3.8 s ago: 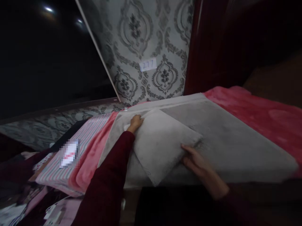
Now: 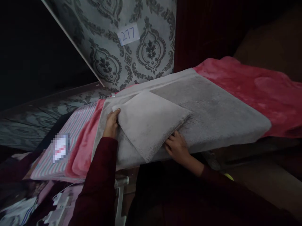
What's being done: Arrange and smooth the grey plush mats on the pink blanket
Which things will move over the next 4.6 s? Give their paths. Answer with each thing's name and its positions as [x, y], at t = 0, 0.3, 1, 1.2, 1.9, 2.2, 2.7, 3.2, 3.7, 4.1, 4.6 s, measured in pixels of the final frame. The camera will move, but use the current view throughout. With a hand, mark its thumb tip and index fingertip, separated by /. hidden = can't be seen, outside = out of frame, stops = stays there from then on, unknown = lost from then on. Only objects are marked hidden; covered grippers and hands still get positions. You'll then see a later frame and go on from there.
small grey plush mats: [150, 122] [150, 122] [150, 121] [148, 121] [148, 120] [148, 121] [147, 116] [148, 118] [149, 121] [149, 122] [155, 130]
right hand: [166, 143]/[163, 144] [165, 142]/[162, 144] [165, 143]/[163, 145] [165, 143]/[163, 145] [166, 144]/[163, 139] [179, 131]/[177, 124] [171, 122]/[167, 113] [178, 117]/[177, 110] [181, 117]/[179, 119] [169, 124]/[170, 121] [176, 137]/[178, 132]

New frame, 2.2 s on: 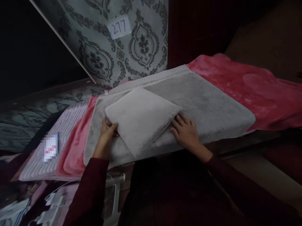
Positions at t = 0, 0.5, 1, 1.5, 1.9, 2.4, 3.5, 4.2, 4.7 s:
small grey plush mats: [141, 118] [140, 114] [141, 115] [141, 118] [142, 118] [148, 127] [150, 130] [153, 115] [153, 113]
left hand: [118, 123]/[108, 115] [157, 133]/[155, 120] [159, 139]/[155, 124] [126, 147]/[120, 139] [135, 158]/[138, 159] [131, 152]/[135, 143] [115, 127]/[121, 123] [128, 118]/[131, 117] [131, 124]/[129, 120]
right hand: [171, 127]/[169, 121] [163, 119]/[160, 110] [170, 114]/[169, 107] [173, 114]/[171, 116] [161, 120]/[162, 118] [166, 133]/[170, 128] [164, 109]/[157, 101] [176, 112]/[173, 107] [178, 117]/[180, 106]

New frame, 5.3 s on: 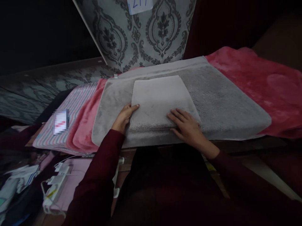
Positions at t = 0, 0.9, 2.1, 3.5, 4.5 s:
left hand: [141, 105]/[139, 105] [137, 106]/[133, 98] [161, 130]/[164, 119] [162, 132]/[163, 124] [166, 133]/[166, 122]
right hand: [171, 128]/[166, 115] [176, 125]/[165, 118] [163, 94]/[158, 88] [144, 100]/[138, 95] [150, 97]/[144, 91]

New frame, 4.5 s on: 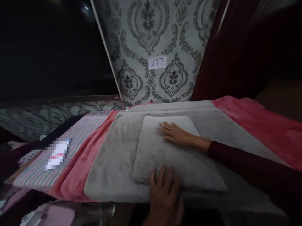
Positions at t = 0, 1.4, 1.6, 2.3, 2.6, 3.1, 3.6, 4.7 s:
left hand: [183, 194]/[184, 178] [179, 144]/[182, 135] [175, 135]/[176, 126] [167, 125]/[166, 118] [167, 136]/[168, 127] [162, 126]/[158, 119] [175, 148]/[173, 135] [161, 132]/[158, 124]
right hand: [162, 137]/[156, 128] [175, 179]/[163, 166] [176, 180]/[163, 166] [176, 179]/[163, 167] [176, 180]/[163, 168] [178, 170]/[167, 160] [178, 129]/[174, 122] [172, 142]/[168, 133]

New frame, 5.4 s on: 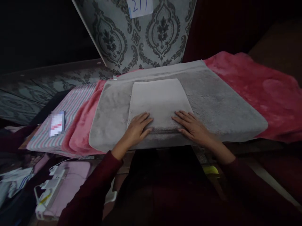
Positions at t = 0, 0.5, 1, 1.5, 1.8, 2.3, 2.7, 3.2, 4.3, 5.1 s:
left hand: [150, 127]/[153, 118] [142, 130]/[148, 125] [158, 133]/[158, 117] [160, 136]/[162, 123] [164, 141]/[167, 129] [158, 138]/[161, 127] [158, 140]/[160, 130] [155, 141]/[158, 132] [150, 136]/[150, 127] [161, 135]/[160, 124]
right hand: [177, 128]/[170, 117] [181, 128]/[172, 122] [170, 130]/[165, 118] [170, 133]/[164, 120] [173, 131]/[166, 121] [162, 131]/[153, 123] [164, 118]/[156, 112] [150, 114]/[142, 109] [132, 100]/[129, 95] [153, 116]/[145, 109]

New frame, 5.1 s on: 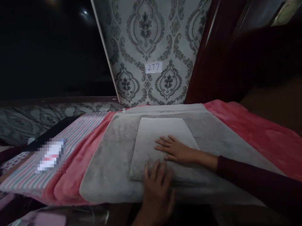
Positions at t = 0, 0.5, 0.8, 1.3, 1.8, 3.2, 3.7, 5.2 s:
left hand: [172, 188]/[172, 172] [179, 188]/[180, 173] [178, 186]/[181, 172] [179, 185]/[182, 170] [177, 184]/[179, 167] [177, 189]/[184, 175] [176, 191]/[180, 178] [177, 190]/[180, 182]
right hand: [162, 159]/[153, 148] [167, 126]/[163, 120] [173, 124]/[171, 117] [191, 148]/[187, 138] [207, 165]/[201, 150] [187, 181]/[182, 164] [172, 164]/[162, 155] [147, 126]/[144, 121]

